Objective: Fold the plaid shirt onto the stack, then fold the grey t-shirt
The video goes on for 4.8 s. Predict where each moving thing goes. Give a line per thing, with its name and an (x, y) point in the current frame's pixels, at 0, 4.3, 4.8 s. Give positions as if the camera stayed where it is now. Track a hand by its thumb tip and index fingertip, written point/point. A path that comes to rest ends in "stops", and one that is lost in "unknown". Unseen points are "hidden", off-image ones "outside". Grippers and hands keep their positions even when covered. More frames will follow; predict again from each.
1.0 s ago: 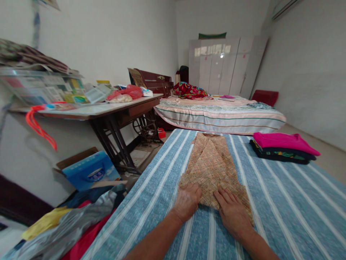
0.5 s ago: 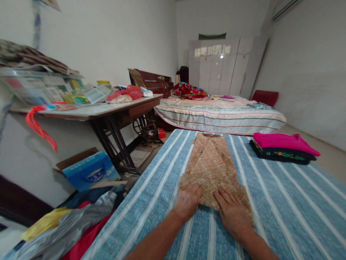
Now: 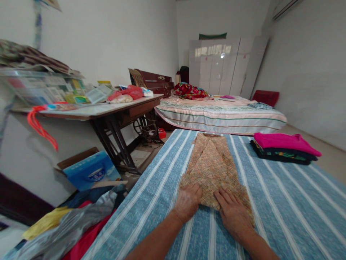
brown plaid shirt: (212, 173) (213, 211) (218, 188)
left hand: (196, 196)/(199, 197) outside (202, 193)/(199, 193)

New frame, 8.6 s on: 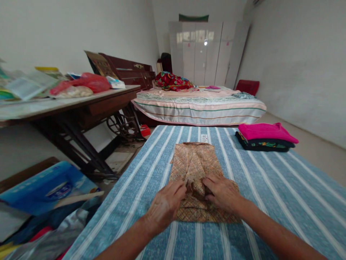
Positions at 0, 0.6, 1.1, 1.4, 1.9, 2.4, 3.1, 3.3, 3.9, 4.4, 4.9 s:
brown plaid shirt: (197, 179) (197, 179) (197, 180) (197, 180) (195, 181) (196, 184) (197, 186) (197, 187) (196, 188) (197, 190) (199, 199)
left hand: (177, 199)/(186, 193) (182, 192)/(185, 195) (181, 215)/(188, 214) (176, 216)/(185, 210) (183, 222)/(192, 224) (179, 232)/(197, 218) (176, 228)/(187, 224) (178, 231)/(189, 228) (181, 231)/(191, 229) (175, 234)/(189, 231) (163, 254)/(183, 243)
right hand: (208, 197)/(204, 187) (211, 195)/(204, 185) (213, 194)/(203, 187) (212, 195)/(205, 193) (213, 194)/(202, 189) (217, 210)/(210, 205) (222, 222)/(209, 208) (220, 229)/(212, 207) (228, 185)/(227, 187) (237, 190)/(231, 189) (252, 251)/(244, 242)

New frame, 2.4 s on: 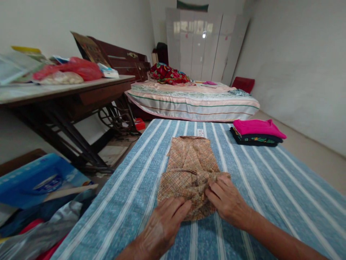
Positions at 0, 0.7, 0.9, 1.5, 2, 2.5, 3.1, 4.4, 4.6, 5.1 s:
brown plaid shirt: (192, 175) (193, 176) (193, 177) (192, 178) (193, 180) (195, 187) (198, 188) (198, 193) stops
left hand: (175, 217)/(192, 204) (173, 214)/(183, 211) (174, 216)/(185, 214) (178, 216)/(187, 215) (172, 219)/(185, 216) (160, 237)/(179, 227) (175, 233)/(187, 229) (180, 240)/(190, 239) (181, 242)/(191, 240) (182, 240)/(189, 243)
right hand: (212, 197)/(205, 193) (215, 208)/(203, 196) (214, 214)/(207, 195) (221, 176)/(221, 178) (230, 180)/(225, 179) (241, 230)/(235, 223) (232, 199)/(228, 182) (237, 246)/(230, 254) (233, 245)/(219, 235) (220, 223)/(210, 216)

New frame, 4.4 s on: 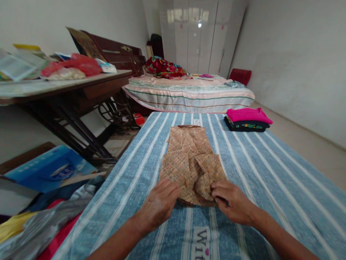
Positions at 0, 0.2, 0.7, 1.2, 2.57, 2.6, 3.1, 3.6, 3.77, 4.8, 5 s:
brown plaid shirt: (191, 164) (191, 164) (191, 164) (192, 163) (191, 153) (191, 153) (189, 153) stops
left hand: (177, 194)/(184, 194) (178, 195)/(186, 195) (178, 194)/(184, 198) (180, 195)/(185, 197) (177, 164)/(178, 166) (177, 162)/(177, 164) (181, 160)/(176, 156) unknown
right hand: (219, 197)/(214, 201) (217, 197)/(206, 191) (208, 185)/(200, 181) (206, 193)/(197, 184) (215, 164)/(213, 167) (213, 160)/(211, 163) (200, 157)/(202, 158) (197, 158)/(204, 155) (196, 157)/(204, 155) (190, 155)/(202, 155) (190, 156)/(201, 155)

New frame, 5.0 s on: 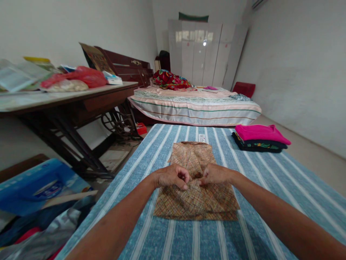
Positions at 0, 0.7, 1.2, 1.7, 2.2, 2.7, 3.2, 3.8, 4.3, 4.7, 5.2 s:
left hand: (189, 192)/(186, 186) (191, 183)/(191, 179) (193, 187)/(198, 177) (187, 193)/(191, 175) (192, 178)/(184, 185) (198, 186)/(194, 188) (196, 203)/(196, 189) (193, 199)/(195, 196) (192, 197)/(197, 197) (193, 196)/(200, 193) (177, 200)/(178, 196)
right hand: (198, 185)/(211, 184) (194, 179)/(209, 180) (201, 189)/(203, 187) (203, 190)/(204, 190) (204, 191)/(202, 191) (206, 192)/(204, 194) (209, 193)/(207, 196) (208, 193)/(204, 196) (206, 197)/(205, 196) (203, 197)/(209, 199) (205, 196)/(212, 199)

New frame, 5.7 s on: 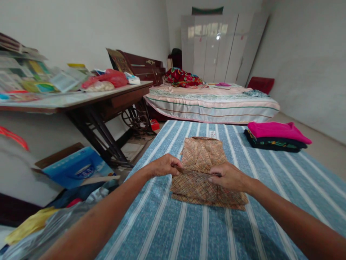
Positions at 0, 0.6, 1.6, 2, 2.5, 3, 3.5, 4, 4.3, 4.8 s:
brown plaid shirt: (204, 173) (205, 173) (204, 170) (200, 164) (202, 165) (203, 166) (202, 164) stops
left hand: (179, 176)/(181, 173) (173, 171)/(181, 172) (183, 151)/(182, 149) (185, 140)/(183, 138) (188, 139)/(187, 138) (190, 138)/(186, 138) (189, 137)/(188, 138) (190, 137)/(188, 138) (194, 133)/(188, 137) (198, 138)/(198, 138)
right hand: (212, 179)/(218, 183) (209, 174)/(215, 177) (207, 151)/(211, 154) (201, 142)/(202, 143) (203, 142)/(205, 143) (203, 141)/(206, 141) (203, 139)/(207, 140) (204, 140)/(204, 142) stops

